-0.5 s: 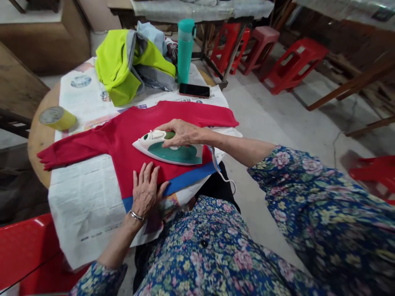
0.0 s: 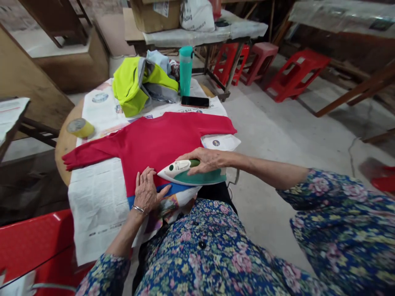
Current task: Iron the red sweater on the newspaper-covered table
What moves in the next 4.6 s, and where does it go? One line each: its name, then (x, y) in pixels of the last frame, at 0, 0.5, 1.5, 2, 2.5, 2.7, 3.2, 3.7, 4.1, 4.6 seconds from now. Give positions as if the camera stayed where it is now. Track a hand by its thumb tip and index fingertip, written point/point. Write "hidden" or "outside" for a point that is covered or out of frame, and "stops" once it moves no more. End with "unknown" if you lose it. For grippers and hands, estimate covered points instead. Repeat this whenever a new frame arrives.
white and teal iron: (194, 172) (195, 177) (196, 151) (216, 134) (205, 151) (209, 158) (220, 136) (196, 121) (183, 111) (200, 128)
left hand: (167, 184)/(158, 173) (170, 186)/(155, 166) (175, 148)/(178, 139) (181, 148)/(180, 139) (187, 155)/(180, 138) (189, 163)/(181, 139) (195, 164)/(184, 142) (201, 165)/(210, 159) (204, 170)/(211, 157) (205, 166)/(206, 153)
right hand: (188, 175)/(173, 167) (188, 182)/(174, 171) (190, 143)/(189, 129) (213, 118)/(211, 113) (201, 141)/(198, 126) (205, 150)/(201, 135) (215, 129)/(218, 115) (189, 119)/(183, 113) (175, 106)/(172, 104) (191, 124)/(187, 121)

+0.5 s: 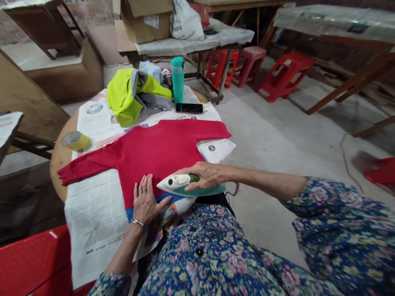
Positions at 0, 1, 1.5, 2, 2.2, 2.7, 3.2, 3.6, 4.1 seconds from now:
white and teal iron: (193, 184) (193, 157) (211, 139) (201, 158) (205, 164) (215, 141) (191, 127) (178, 118) (195, 134)
left hand: (168, 193)/(152, 174) (172, 154)/(175, 145) (178, 154)/(176, 144) (185, 161)/(176, 144) (187, 168)/(177, 145) (193, 170)/(180, 148) (199, 170)/(207, 163) (202, 174)/(208, 161) (202, 171)/(203, 158)
right hand: (186, 190)/(172, 178) (186, 150)/(185, 135) (207, 124)/(205, 119) (197, 148)/(193, 133) (201, 156)/(197, 141) (209, 135)/(212, 121) (184, 126)/(178, 120) (170, 114)/(167, 111) (186, 131)/(182, 128)

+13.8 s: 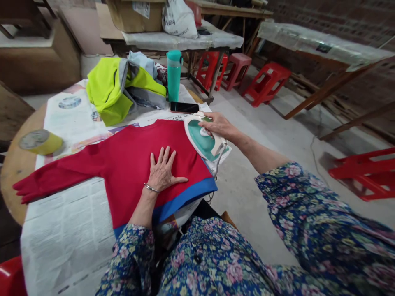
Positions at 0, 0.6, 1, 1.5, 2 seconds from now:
white and teal iron: (206, 136) (186, 134) (208, 134) (204, 160) (219, 155)
left hand: (184, 177)/(174, 152) (193, 194)/(189, 160) (193, 192)/(189, 160) (195, 189)/(184, 154) (194, 185)/(189, 158)
right hand: (197, 125)/(195, 122) (175, 124)/(172, 120) (199, 122)/(199, 121) (197, 147)/(192, 138) (211, 142)/(208, 133)

